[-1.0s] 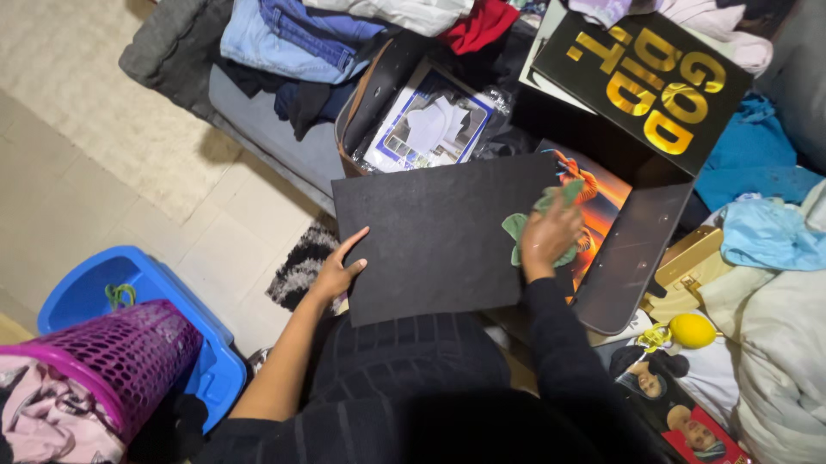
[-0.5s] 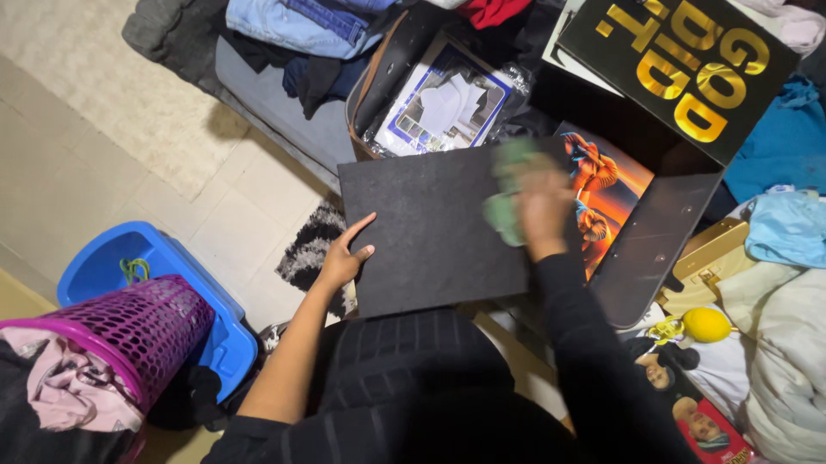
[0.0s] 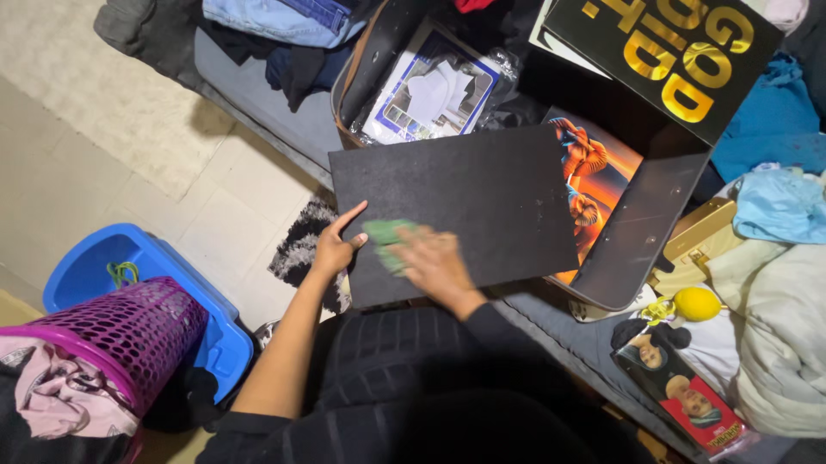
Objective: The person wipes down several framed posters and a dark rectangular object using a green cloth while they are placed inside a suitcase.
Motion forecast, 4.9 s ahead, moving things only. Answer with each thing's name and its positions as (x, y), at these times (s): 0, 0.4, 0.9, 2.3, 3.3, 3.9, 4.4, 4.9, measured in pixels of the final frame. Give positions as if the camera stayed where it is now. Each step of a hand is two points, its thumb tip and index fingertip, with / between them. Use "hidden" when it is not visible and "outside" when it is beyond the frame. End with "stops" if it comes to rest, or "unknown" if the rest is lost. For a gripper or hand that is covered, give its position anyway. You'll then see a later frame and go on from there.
green cloth: (392, 242) (487, 225) (554, 180) (530, 166) (381, 280) (563, 279) (619, 348) (653, 327)
left hand: (368, 240)/(366, 203) (373, 236)/(371, 201) (375, 245)/(371, 209) (371, 243)/(361, 215) (356, 240)/(365, 215) (348, 235)/(361, 213) (347, 236)/(360, 212) (358, 223)/(369, 198)
right hand: (405, 269)/(393, 245) (477, 235)/(486, 218) (543, 195)/(556, 171) (534, 167)/(543, 144) (370, 291)/(359, 274) (568, 291)/(575, 272) (651, 357)/(660, 361) (675, 322)/(691, 316)

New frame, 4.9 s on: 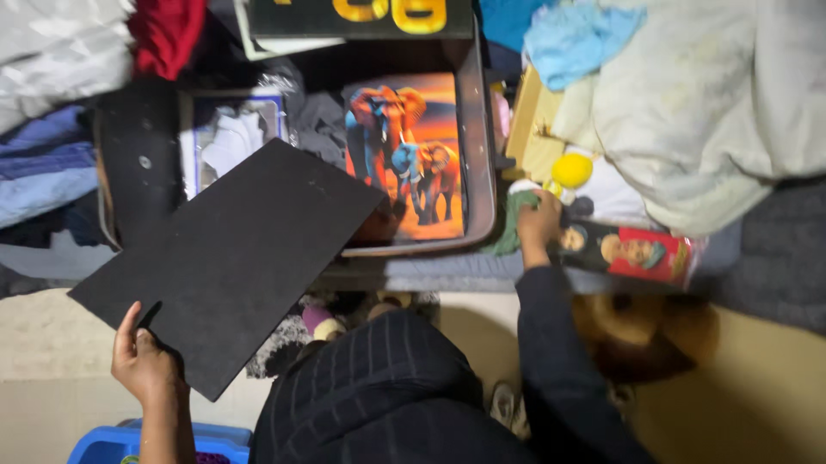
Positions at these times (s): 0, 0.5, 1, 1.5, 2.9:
eagle poster with black back: (235, 262) (196, 129) (316, 201) (394, 161) (411, 194)
left hand: (145, 330)/(139, 303) (141, 234)/(185, 200) (313, 274)/(333, 253) (337, 208)/(326, 196) (367, 206)/(354, 191)
right hand: (527, 203)/(534, 190) (411, 164)/(393, 160) (419, 203)/(394, 180) (456, 216)/(455, 181) (419, 247)/(416, 233)

